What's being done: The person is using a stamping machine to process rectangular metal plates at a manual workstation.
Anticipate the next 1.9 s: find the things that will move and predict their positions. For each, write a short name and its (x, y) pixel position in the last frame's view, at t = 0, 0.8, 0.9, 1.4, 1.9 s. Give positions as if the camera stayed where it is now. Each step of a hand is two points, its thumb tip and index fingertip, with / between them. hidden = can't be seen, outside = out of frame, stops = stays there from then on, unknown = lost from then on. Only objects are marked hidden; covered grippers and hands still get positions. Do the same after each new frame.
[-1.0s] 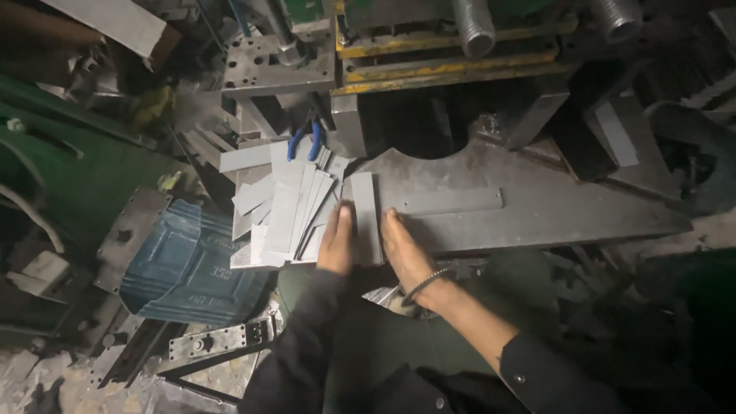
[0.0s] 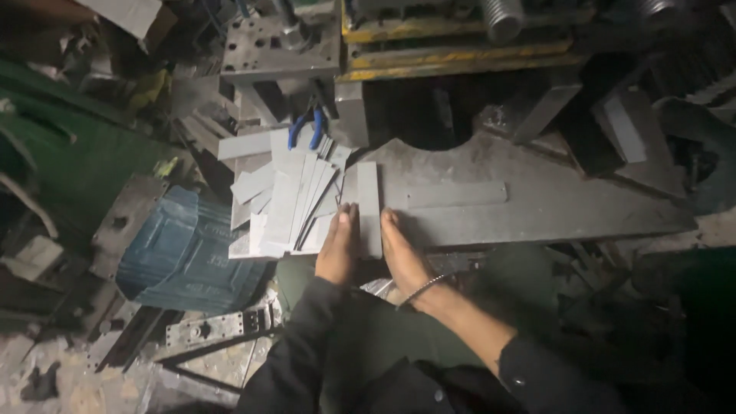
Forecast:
rectangular grey metal plate: (369, 210) (369, 187) (367, 184) (360, 222) (412, 286)
left hand: (343, 214)/(349, 204) (366, 194)/(353, 179) (359, 186)/(351, 179) (355, 212)/(356, 213) (402, 283)/(415, 265)
right hand: (392, 220)/(379, 218) (425, 224)/(428, 227) (428, 224)/(434, 230) (445, 230)/(438, 225) (422, 250)/(415, 242)

